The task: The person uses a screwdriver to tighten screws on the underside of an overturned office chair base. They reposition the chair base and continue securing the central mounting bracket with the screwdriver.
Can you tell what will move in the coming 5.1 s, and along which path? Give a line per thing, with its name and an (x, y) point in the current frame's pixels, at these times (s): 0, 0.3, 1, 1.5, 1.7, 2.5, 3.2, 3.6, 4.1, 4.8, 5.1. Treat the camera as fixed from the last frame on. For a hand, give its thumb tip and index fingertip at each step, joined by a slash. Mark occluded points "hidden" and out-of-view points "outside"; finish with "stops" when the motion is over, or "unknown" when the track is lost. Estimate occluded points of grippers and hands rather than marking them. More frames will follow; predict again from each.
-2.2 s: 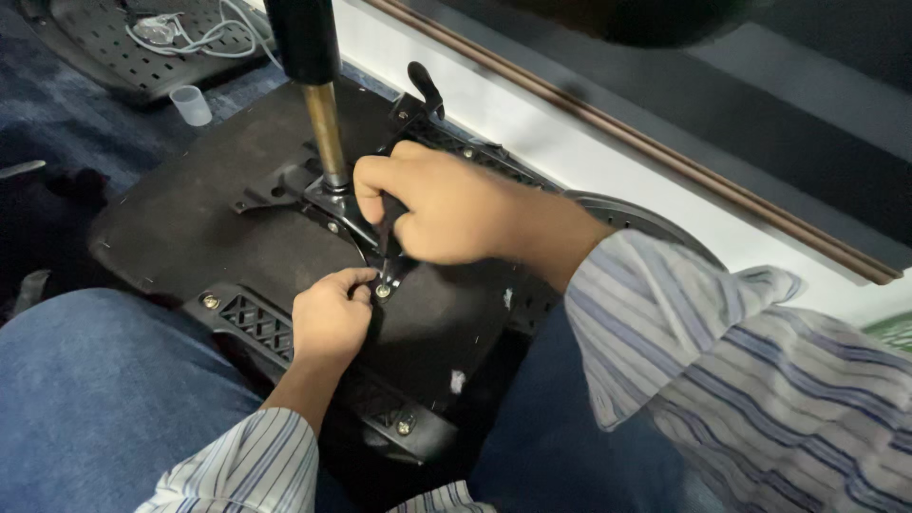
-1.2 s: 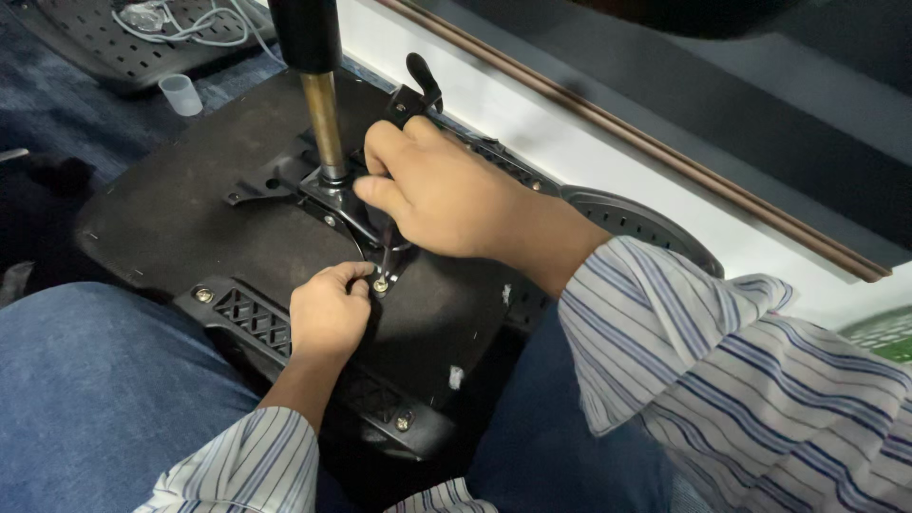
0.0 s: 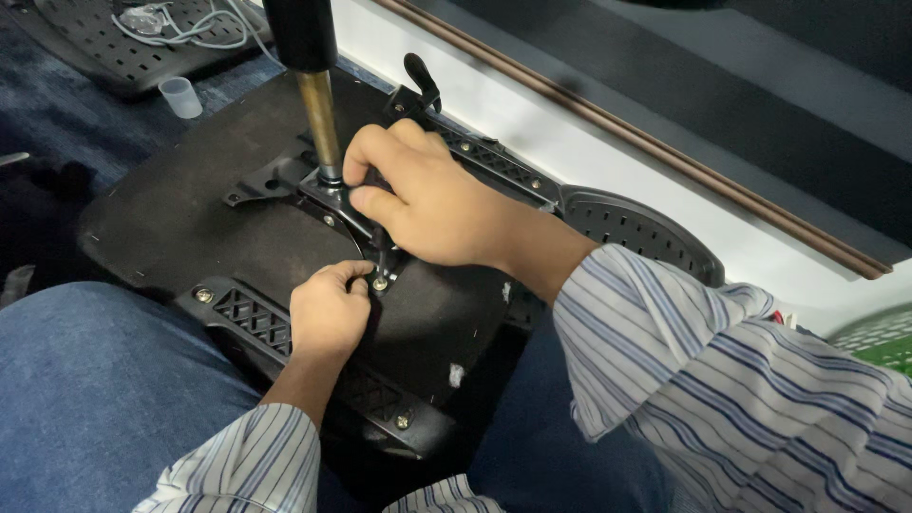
brass-coloured screw: (379, 284) (378, 284) (378, 283) (378, 283) (375, 285) (373, 282) (365, 285) stops
right hand: (354, 200)/(347, 176) (365, 206)/(373, 164) (386, 222)/(368, 195) (363, 201)/(375, 165) (376, 207)/(367, 185) (369, 209)/(405, 181) (388, 188)/(423, 183) (367, 201)/(383, 160) (361, 201)/(366, 177) (357, 206)/(381, 174) (381, 212)/(381, 179)

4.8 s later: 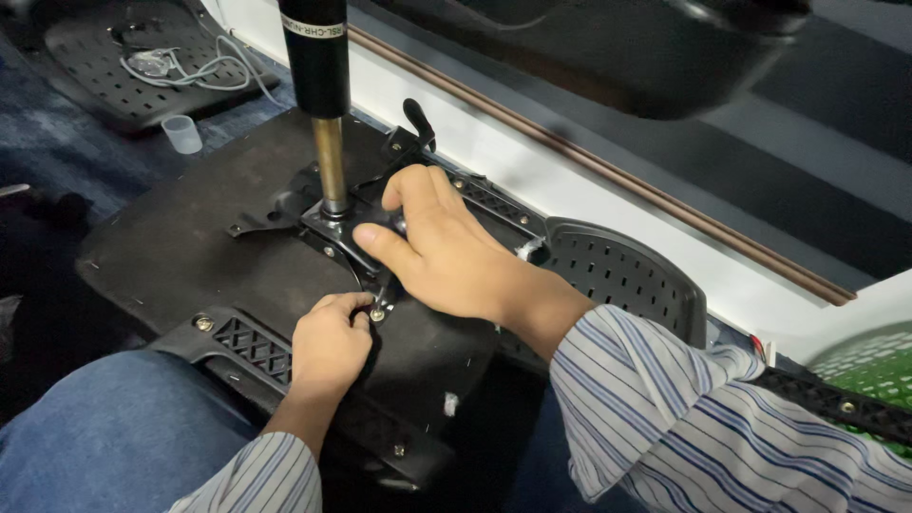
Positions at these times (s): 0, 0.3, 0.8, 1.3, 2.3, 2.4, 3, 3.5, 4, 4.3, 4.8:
black-handled screwdriver: (390, 259) (398, 253) (394, 250) (381, 256) (379, 258) (379, 260) (390, 262) (399, 259) (406, 256) (409, 250) (409, 248)
right hand: (373, 238)/(395, 209) (395, 244)/(395, 214) (380, 235)/(391, 206) (366, 232)/(372, 200) (380, 250)/(361, 231) (365, 253)/(358, 218) (396, 231)/(413, 213) (402, 215)/(429, 207) (399, 217)/(418, 201) (409, 219)/(437, 202) (408, 232)/(393, 210)

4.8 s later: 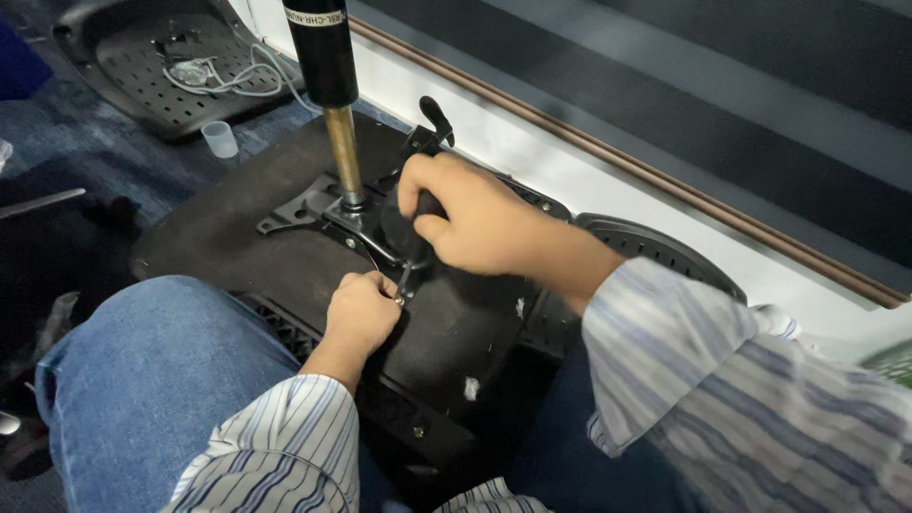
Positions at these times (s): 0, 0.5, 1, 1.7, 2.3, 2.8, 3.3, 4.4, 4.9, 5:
black-handled screwdriver: (418, 239) (409, 246) (410, 248) (398, 244) (413, 240) (409, 236) (397, 239) (412, 237) stops
right hand: (416, 223)/(401, 202) (411, 238)/(393, 197) (416, 224)/(425, 205) (379, 221)/(378, 189) (411, 216)/(413, 197) (401, 211)/(403, 182) (396, 215)/(367, 175) (417, 205)/(411, 178) (419, 208)/(399, 175) (408, 218)/(401, 193)

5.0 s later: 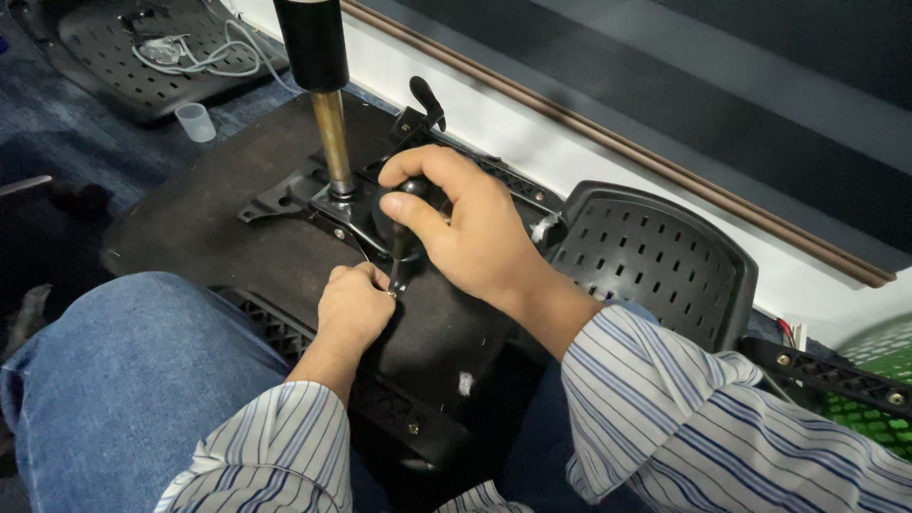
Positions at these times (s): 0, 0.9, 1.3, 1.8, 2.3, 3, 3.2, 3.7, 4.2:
black-handled screwdriver: (402, 232) (397, 235) (385, 238) (373, 228) (372, 231) (382, 234) (384, 229) (376, 234) (385, 231)
right hand: (397, 207)/(390, 180) (390, 213)/(382, 176) (369, 218)/(363, 183) (371, 196)/(349, 162) (376, 209)/(367, 170) (383, 210)/(380, 174) (389, 196)/(369, 166) (373, 205)/(363, 184) (400, 201)/(378, 169)

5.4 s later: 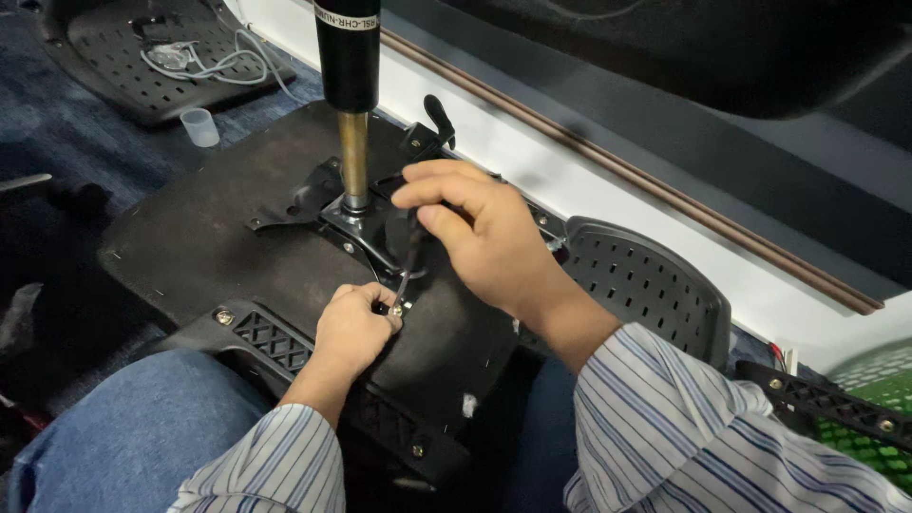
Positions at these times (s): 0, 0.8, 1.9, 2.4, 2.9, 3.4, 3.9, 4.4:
black-handled screwdriver: (413, 248) (412, 245) (404, 239) (415, 255) (415, 252) (431, 239) (420, 254) (435, 237)
left hand: (397, 324)/(394, 306) (397, 311)/(396, 301) (401, 309)/(400, 302) (398, 315)/(398, 308) (405, 318)/(405, 308) (405, 316)/(408, 308) (405, 316)/(401, 304) (394, 304)/(393, 296)
right hand: (417, 215)/(393, 197) (431, 203)/(409, 190) (420, 216)/(388, 177) (419, 240)/(399, 197) (409, 237)/(395, 191) (427, 208)/(446, 190) (425, 234)/(431, 217) (448, 205)/(451, 188)

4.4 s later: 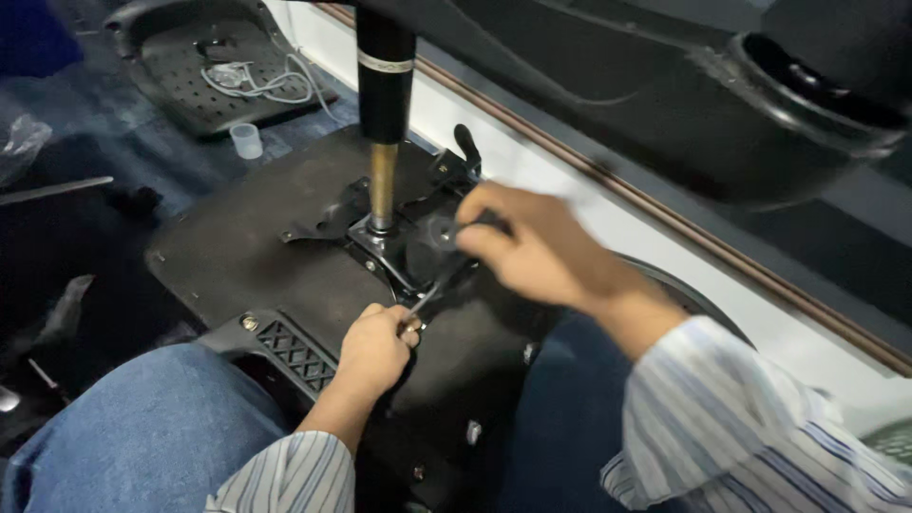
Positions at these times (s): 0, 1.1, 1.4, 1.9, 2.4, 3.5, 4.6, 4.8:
black-handled screwdriver: (452, 271) (501, 297) (543, 310) (510, 349) (484, 407) (503, 435) hidden hidden
brass-coloured screw: (405, 325) hidden hidden hidden hidden (411, 336) (424, 343) (423, 338)
left hand: (413, 330)/(413, 323) (429, 321)/(412, 326) (421, 324)/(429, 302) (424, 320)/(404, 339) (415, 335)/(423, 329) (407, 332)/(413, 325) (403, 339)/(414, 329) (401, 344)/(418, 323)
right hand: (464, 241)/(469, 224) (564, 236)/(538, 252) (612, 235)/(569, 246) (557, 260)/(528, 273) (450, 316)/(455, 323) (423, 342)/(439, 335) (428, 339)/(423, 335) (422, 340)/(423, 329)

